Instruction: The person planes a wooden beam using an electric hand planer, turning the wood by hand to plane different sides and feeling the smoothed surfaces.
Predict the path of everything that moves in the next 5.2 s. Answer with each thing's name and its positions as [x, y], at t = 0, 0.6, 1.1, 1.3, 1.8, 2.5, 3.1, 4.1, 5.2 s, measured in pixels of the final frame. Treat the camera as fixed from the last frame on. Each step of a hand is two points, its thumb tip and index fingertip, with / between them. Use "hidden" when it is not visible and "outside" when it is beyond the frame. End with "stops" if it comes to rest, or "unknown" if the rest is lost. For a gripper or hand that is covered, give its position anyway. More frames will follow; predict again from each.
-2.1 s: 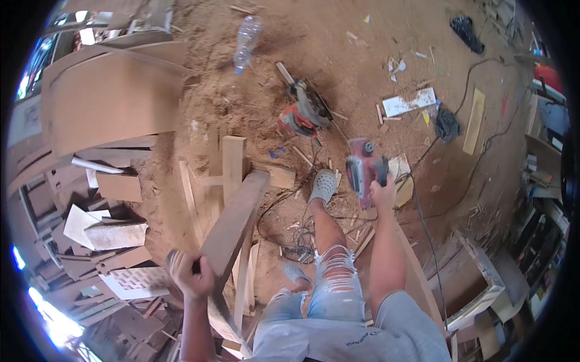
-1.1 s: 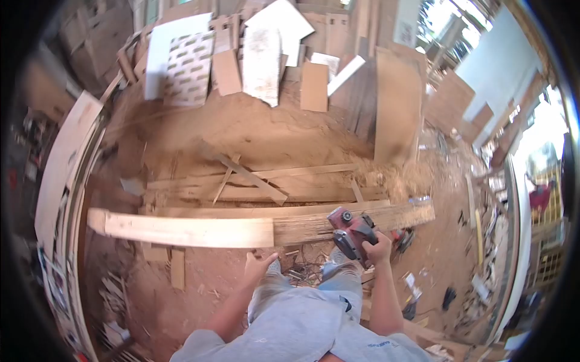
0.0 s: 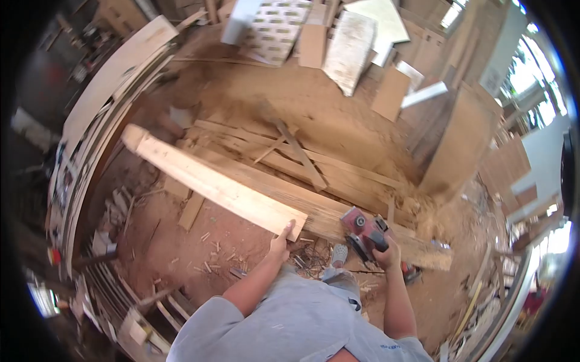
red electric hand planer: [364, 233] [345, 228] [329, 228] [329, 228] [345, 224] [269, 221] [203, 194] [147, 160] [198, 187]
pale wooden beam: [222, 188] [164, 183] [168, 162] [170, 156] [215, 184] [182, 171] stops
black power cord: [362, 271] [362, 271] [362, 271] [362, 271] [362, 271] [304, 255] [280, 236] [150, 203] [204, 229]
left hand: [288, 226]/[289, 227] [178, 271]/[182, 249] [160, 249]/[172, 231] [162, 243]/[173, 225] [273, 234]/[282, 228] [291, 255]/[287, 252] [270, 252]/[269, 244] [139, 225]/[134, 221] [181, 229]/[176, 222]
right hand: [373, 247]/[379, 242] [356, 233]/[356, 225] [333, 221]/[335, 225] [333, 216]/[336, 226] [351, 218]/[351, 227] [277, 215]/[283, 224] [205, 188]/[215, 195] [136, 148]/[147, 153] [198, 186]/[209, 184]

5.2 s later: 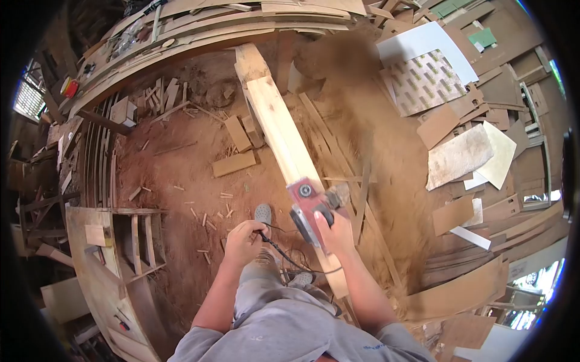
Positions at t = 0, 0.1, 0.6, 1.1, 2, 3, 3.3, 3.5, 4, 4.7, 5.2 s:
red electric hand planer: [312, 211] [296, 179] [262, 103] [326, 246] [267, 112] [340, 269] [316, 217] [294, 169] [254, 88] [292, 168] [355, 300]
black power cord: [290, 260] [277, 239] [254, 180] [296, 269] [270, 203] [312, 280] [294, 255] [276, 227] [260, 182] [281, 236] [332, 306]
left hand: [260, 235]/[262, 228] [246, 217]/[249, 210] [222, 177]/[223, 171] [277, 248]/[280, 245] [238, 203]/[238, 198] [288, 268]/[291, 264] [266, 233]/[269, 230] [247, 208]/[248, 204] [231, 182]/[230, 176] [253, 226]/[256, 222] [322, 301]/[326, 297]
right hand: [317, 215]/[322, 215] [300, 178]/[305, 182] [262, 85]/[266, 96] [335, 249]/[337, 248] [269, 95]/[275, 108] [349, 279]/[349, 285] [328, 225]/[330, 235] [304, 169]/[308, 182] [255, 68]/[261, 81] [296, 158]/[302, 166] [361, 311]/[362, 306]

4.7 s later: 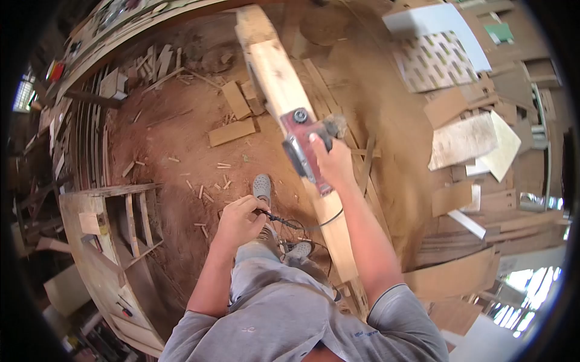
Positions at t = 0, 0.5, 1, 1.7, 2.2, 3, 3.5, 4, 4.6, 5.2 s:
red electric hand planer: [305, 148] [362, 286] [341, 220] [267, 61] [301, 138] [362, 259] [300, 110] [269, 49] [344, 201] [379, 308]
pale wooden beam: [295, 113] [295, 113] [295, 113] [295, 113] [295, 113] [295, 113] [295, 113] [295, 113] [295, 113] [315, 175]
black power cord: [292, 224] [341, 296] [325, 270] [277, 171] [296, 230] [342, 286] [286, 203] [273, 158] [332, 273] [370, 332]
left hand: [261, 215]/[265, 210] [333, 292]/[337, 289] [301, 259]/[305, 254] [246, 187]/[243, 178] [267, 228]/[269, 221] [330, 276]/[335, 271] [258, 198]/[262, 191] [238, 181]/[232, 174] [311, 269]/[312, 263] [348, 286]/[337, 278]
right hand: [312, 137]/[316, 145] [367, 298]/[367, 292] [351, 229]/[351, 231] [266, 36]/[273, 54] [305, 123]/[309, 131] [365, 274]/[366, 268] [305, 98]/[309, 112] [268, 27]/[274, 45] [349, 198]/[348, 199] [381, 316]/[380, 309]

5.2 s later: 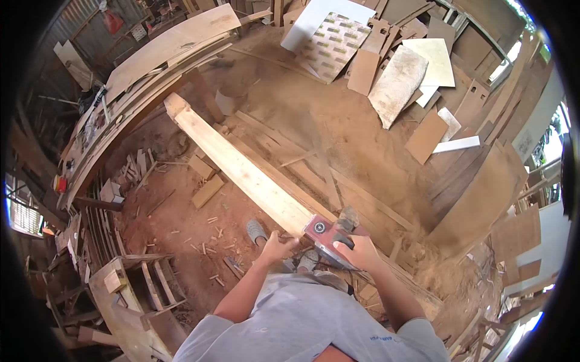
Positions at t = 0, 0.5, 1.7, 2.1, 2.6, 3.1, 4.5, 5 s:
red electric hand planer: [331, 240] [351, 248] [344, 243] [343, 242] [345, 243] [346, 248] [259, 200] [227, 174]
pale wooden beam: [243, 172] [242, 179] [176, 157] [182, 154] [213, 144] [242, 180] [241, 164] [241, 164]
black power cord: [313, 262] [313, 262] [313, 262] [313, 262] [313, 262] [313, 262] [289, 242] [284, 244]
left hand: [296, 237]/[290, 238] [285, 233]/[289, 232] [155, 220]/[165, 211] [164, 214]/[175, 211] [206, 210]/[218, 194] [280, 231]/[286, 232] [282, 239]/[298, 238] [301, 244]/[295, 233]
right hand: [336, 245]/[342, 245] [351, 251]/[358, 250] [337, 233]/[351, 236] [336, 231]/[351, 233] [340, 233]/[352, 237] [348, 248]/[355, 251] [261, 201]/[271, 210] [230, 168]/[238, 180]

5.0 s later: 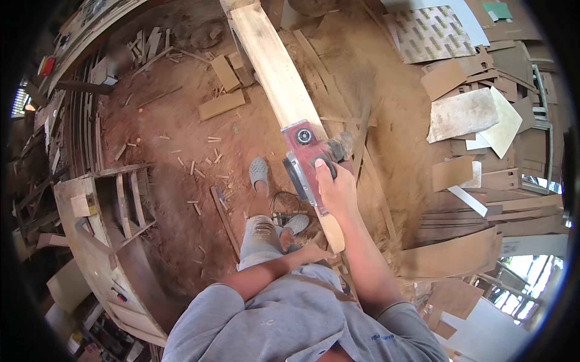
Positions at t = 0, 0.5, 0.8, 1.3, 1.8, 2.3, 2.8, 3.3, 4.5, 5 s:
red electric hand planer: [309, 163] [297, 127] [285, 102] [260, 54] [244, 25] [236, 7] outside [411, 203] [365, 252] [351, 212]
pale wooden beam: [290, 104] [290, 104] [291, 113] [293, 119] [287, 107] [278, 85] [278, 80] [303, 122] [311, 152] [283, 113]
black power cord: [322, 253] [307, 209] [304, 180] [287, 134] [269, 93] [255, 58] [254, 54] [341, 253] [345, 266] [316, 229]
left hand: [334, 255]/[327, 233] [300, 237]/[287, 212] [314, 191]/[277, 163] [299, 133]/[259, 120] [282, 93]/[244, 85] [267, 63]/[232, 65] [267, 74]/[253, 79] [306, 239]/[311, 229] [316, 206]/[315, 168] [298, 180]/[292, 139]
right hand: [320, 161]/[320, 179] [302, 116]/[304, 136] [291, 85]/[294, 107] [265, 35]/[270, 57] [248, 6]/[254, 26] outside/[241, 3] outside [434, 230]/[413, 223] [373, 262]/[368, 263] [361, 223]/[357, 229]

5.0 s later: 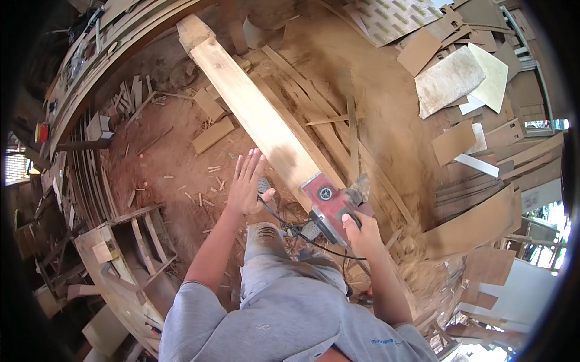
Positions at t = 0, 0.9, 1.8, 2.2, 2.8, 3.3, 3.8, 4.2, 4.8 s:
red electric hand planer: [334, 209] [266, 121] [218, 64] [204, 47] [193, 39] [238, 33] [423, 237] [422, 276] [430, 282]
pale wooden beam: [270, 136] [270, 136] [283, 135] [269, 117] [251, 103] [246, 106] [276, 140] [288, 144] [282, 107]
black power cord: [295, 232] [282, 204] [290, 192] [294, 166] [296, 156] [287, 167] [368, 284] stops
left hand: [276, 190]/[262, 155] [226, 146]/[228, 148] [234, 133]/[238, 118] [239, 118]/[241, 98] [239, 118]/[241, 99] [233, 149]/[236, 128] [271, 139]/[260, 143] [284, 125]/[267, 125] [304, 175]/[285, 153]
right hand: [345, 217]/[346, 224] [274, 113]/[282, 131] [219, 45]/[228, 62] [201, 26]/[211, 41] [188, 18]/[198, 33] [246, 43]/[258, 44] [427, 252]/[422, 258] [422, 290]/[418, 294] [431, 293]/[426, 296]

